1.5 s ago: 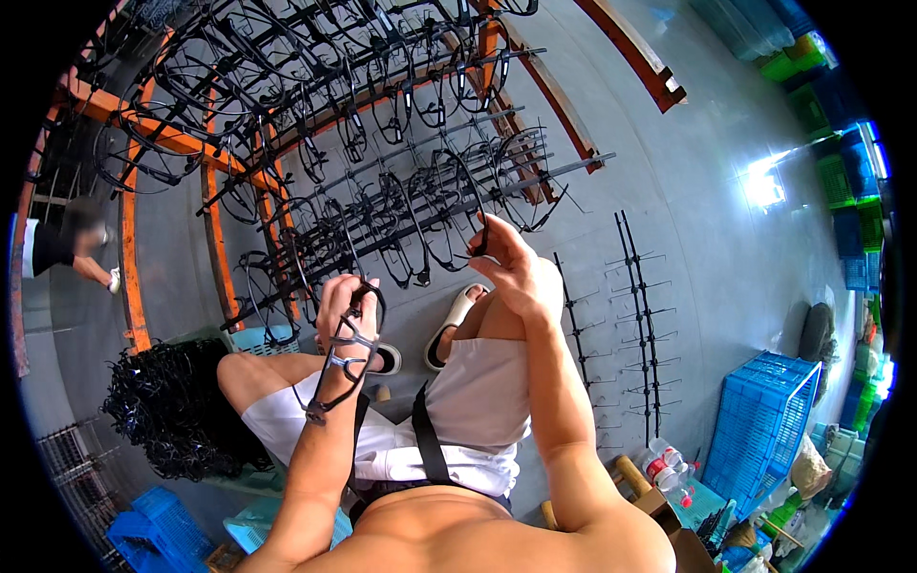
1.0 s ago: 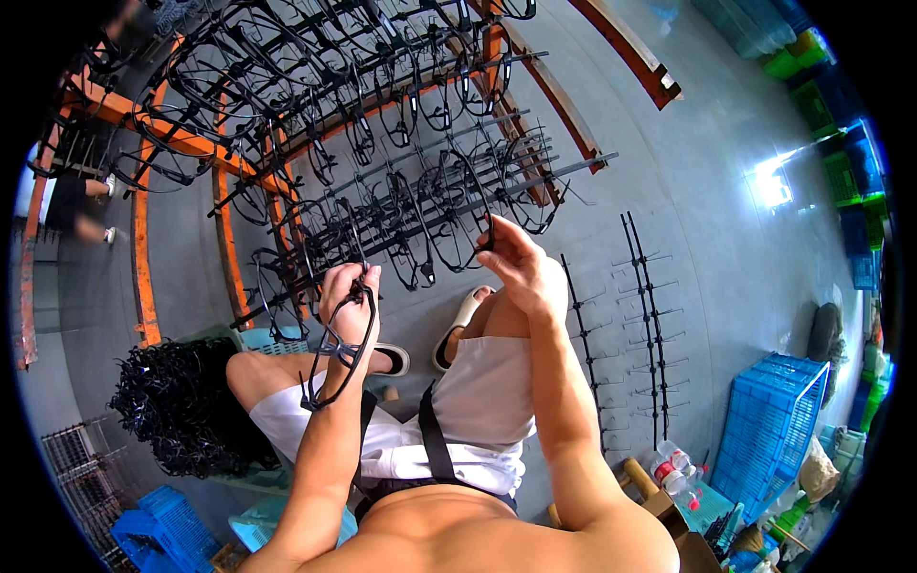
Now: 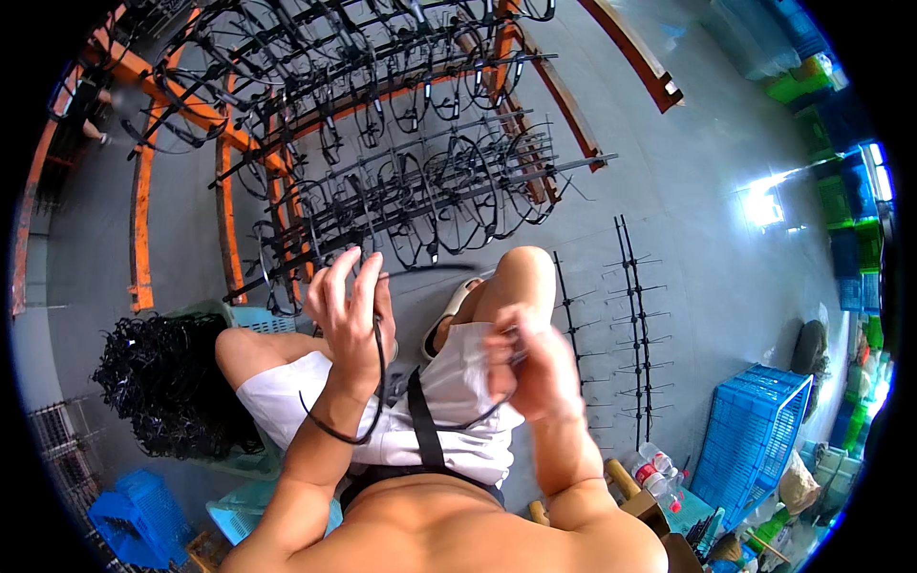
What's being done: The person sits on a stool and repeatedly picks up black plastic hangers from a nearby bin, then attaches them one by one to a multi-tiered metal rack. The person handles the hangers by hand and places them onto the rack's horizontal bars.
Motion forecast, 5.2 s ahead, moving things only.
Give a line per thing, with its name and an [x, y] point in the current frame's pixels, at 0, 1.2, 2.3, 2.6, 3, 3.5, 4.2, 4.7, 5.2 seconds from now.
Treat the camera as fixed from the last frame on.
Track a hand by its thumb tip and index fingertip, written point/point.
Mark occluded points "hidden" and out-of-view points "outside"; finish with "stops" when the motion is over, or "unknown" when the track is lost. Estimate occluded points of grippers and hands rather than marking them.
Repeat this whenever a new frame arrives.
black plastic eyeglass-style frame: [509, 358] [514, 170] [519, 183] stops
black plastic eyeglass-style frame: [372, 394] [394, 344] [421, 380] [404, 389] [599, 171] [552, 159] [560, 169] stops
left hand: [377, 278]/[372, 254] [438, 259]/[427, 254] [451, 271]/[449, 257] [494, 357]/[506, 319] [469, 253]/[449, 218] [437, 251]/[423, 241] stops
right hand: [535, 311]/[502, 319] [528, 150]/[519, 145] [467, 322]/[463, 303] [502, 388]/[496, 362] [626, 160]/[610, 157] [588, 141]/[572, 147] [595, 194]/[583, 185] [585, 201]/[580, 196] [589, 202]/[588, 203]

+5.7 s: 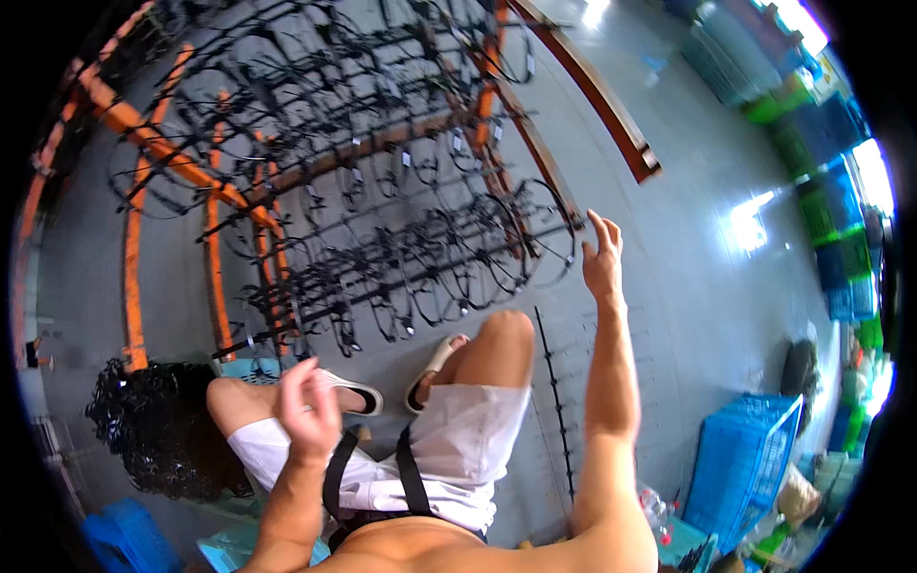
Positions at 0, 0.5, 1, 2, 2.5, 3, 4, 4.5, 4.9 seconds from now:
black hooked rod loaded with plastic frames: [401, 284] [379, 297] hidden hidden hidden hidden hidden hidden hidden
black plastic eyeglass-style frame: [542, 233] [591, 227] hidden hidden hidden hidden hidden hidden hidden
left hand: [321, 377]/[312, 363] [212, 348]/[204, 342] unknown
right hand: [584, 243]/[590, 214] [638, 237]/[638, 226] unknown

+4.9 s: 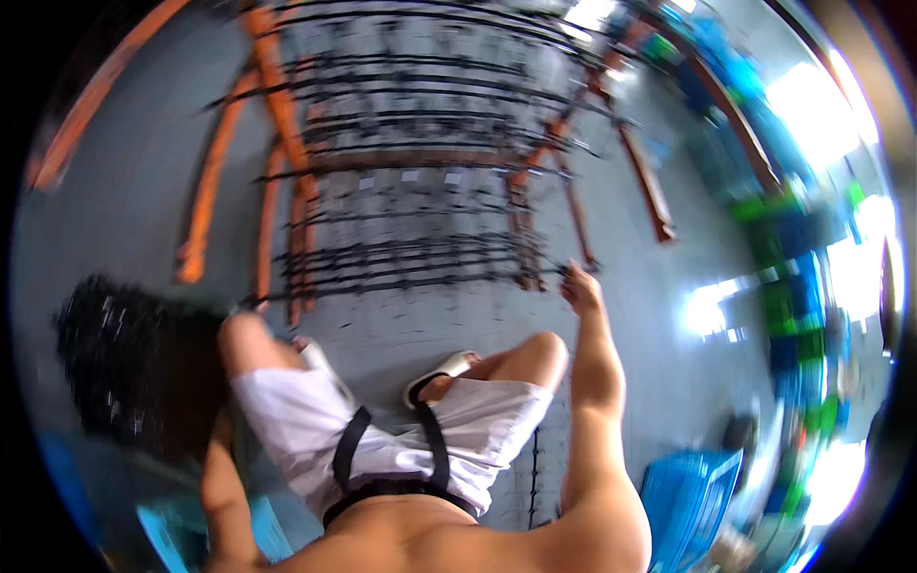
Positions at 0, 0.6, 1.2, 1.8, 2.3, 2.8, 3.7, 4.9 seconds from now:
bunch of black plastic frames: hidden hidden [182, 366] [240, 427] [224, 418] [275, 349] [266, 402] [260, 380]
black plastic eyeglass-style frame: hidden hidden hidden hidden [354, 347] [435, 323] [400, 298] [293, 285]
left hand: [235, 409]/[229, 402] [241, 428]/[241, 417] [178, 365]/[170, 359] [221, 410]/[244, 401] [267, 418]/[258, 398] [320, 344]/[315, 334] [335, 383]/[319, 360] [300, 348]/[287, 341]
right hand: [579, 263]/[574, 273] [517, 352]/[529, 337] [335, 382]/[331, 363] [242, 394]/[243, 391] [368, 353]/[349, 348] [457, 313]/[441, 309] [418, 293]/[406, 273] [297, 247]/[289, 258]

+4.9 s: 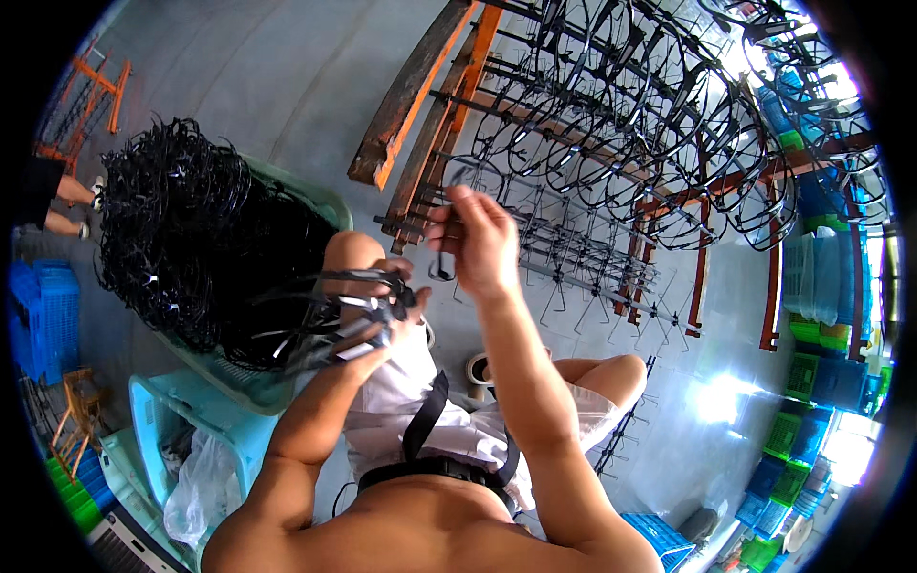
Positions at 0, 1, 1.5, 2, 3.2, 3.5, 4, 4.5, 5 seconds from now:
bunch of black plastic frames: [355, 315] [378, 322] [378, 266] [378, 269] [308, 343] [389, 329] [389, 327] [394, 322] [382, 350]
black plastic eyeglass-style frame: [450, 229] [450, 237] [445, 245] [445, 248] [457, 243] stops
black plastic eyeglass-style frame: hidden hidden hidden hidden [645, 321] [500, 253] [506, 254] [503, 263] [507, 250]
left hand: [417, 295]/[405, 283] [429, 290]/[424, 268] [450, 286]/[430, 263] [433, 285]/[418, 267] [373, 341]/[359, 322] [438, 289]/[424, 266] [438, 282]/[424, 271] [442, 274]/[429, 260] [442, 338]/[440, 317]
right hand: [472, 190]/[453, 197] [456, 215]/[443, 214] [467, 204]/[450, 210] [458, 211]/[461, 207] [646, 339]/[633, 342] [513, 228]/[505, 235] [514, 234]/[509, 241] [512, 252]/[507, 256] [495, 302]/[514, 268]

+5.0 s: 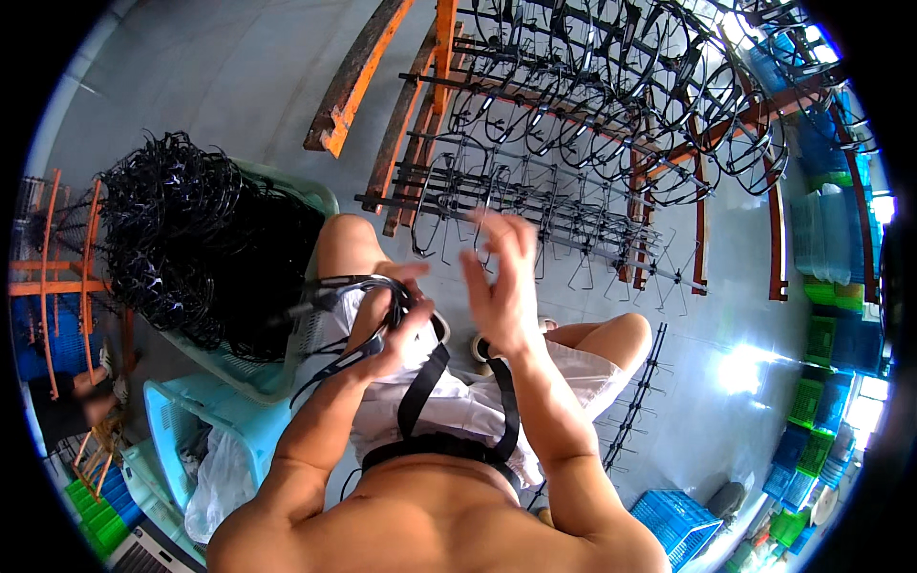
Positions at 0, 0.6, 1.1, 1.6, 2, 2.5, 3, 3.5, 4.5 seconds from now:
bunch of black plastic frames: [365, 318] [432, 348] [428, 367] [354, 352] [410, 296] [416, 297] [408, 298] [410, 289] [429, 306]
black plastic eyeglass-style frame: hidden hidden [496, 383] [593, 400] [529, 209] [530, 235] [527, 233] [527, 237] [543, 232]
left hand: [424, 303]/[421, 282] [408, 352]/[454, 354] [427, 401]/[462, 389] [419, 395]/[413, 369] [478, 268]/[465, 247] [473, 272]/[465, 257] [475, 280]/[464, 256] [479, 265]/[463, 237] [455, 305]/[466, 275]
right hand: [473, 261]/[486, 223] [490, 362]/[465, 342] [528, 382]/[508, 363] [608, 403]/[574, 407] [554, 202]/[543, 211] [541, 226]/[527, 233] [540, 232]/[525, 240] [539, 239]/[521, 251] [486, 320]/[486, 298]

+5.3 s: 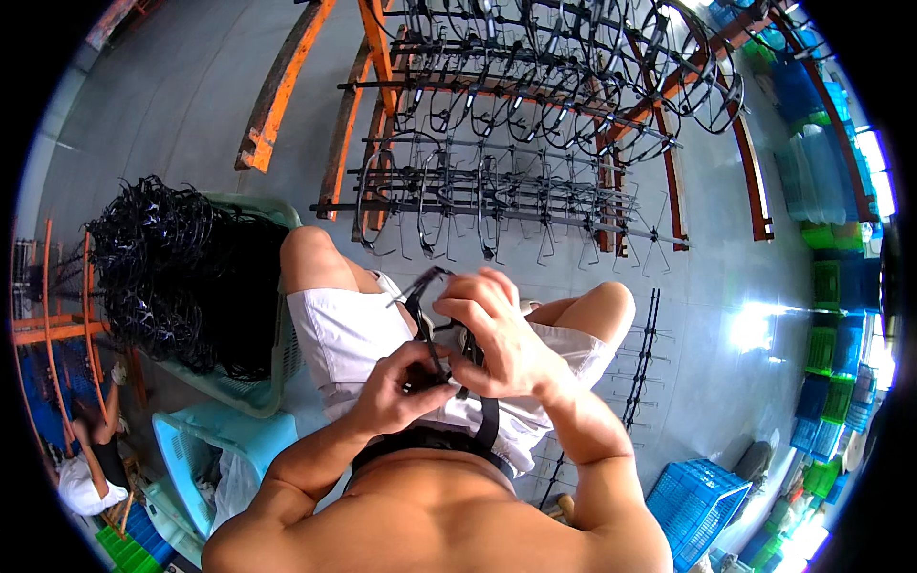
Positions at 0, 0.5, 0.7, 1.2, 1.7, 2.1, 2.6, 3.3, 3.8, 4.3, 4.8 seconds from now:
bunch of black plastic frames: [427, 344] [366, 385] [407, 351] [497, 297] [500, 296] [500, 298] [499, 296] [501, 291] [501, 290] [500, 289] [477, 309]
black plastic eyeglass-style frame: hidden [587, 356] [642, 233] [533, 227] [532, 218] [533, 219] [533, 210] [538, 222] [538, 220] [538, 220] [548, 217]
left hand: [442, 387]/[440, 356] [371, 442]/[365, 424] [444, 391]/[461, 353] [493, 261]/[480, 254] [489, 266]/[476, 259] [490, 267]/[479, 260] [486, 265]/[476, 259] [485, 255]/[473, 250] [486, 252]/[473, 247] [485, 252]/[473, 247] [482, 330]/[480, 281]
right hand: [458, 351]/[444, 297] [624, 360]/[581, 331] [672, 247]/[655, 240] [537, 204]/[533, 194] [533, 202]/[529, 187] [536, 197]/[529, 184] [528, 203]/[527, 193] [541, 207]/[533, 207] [542, 204]/[534, 205] [542, 205]/[533, 206] [496, 289]/[488, 280]

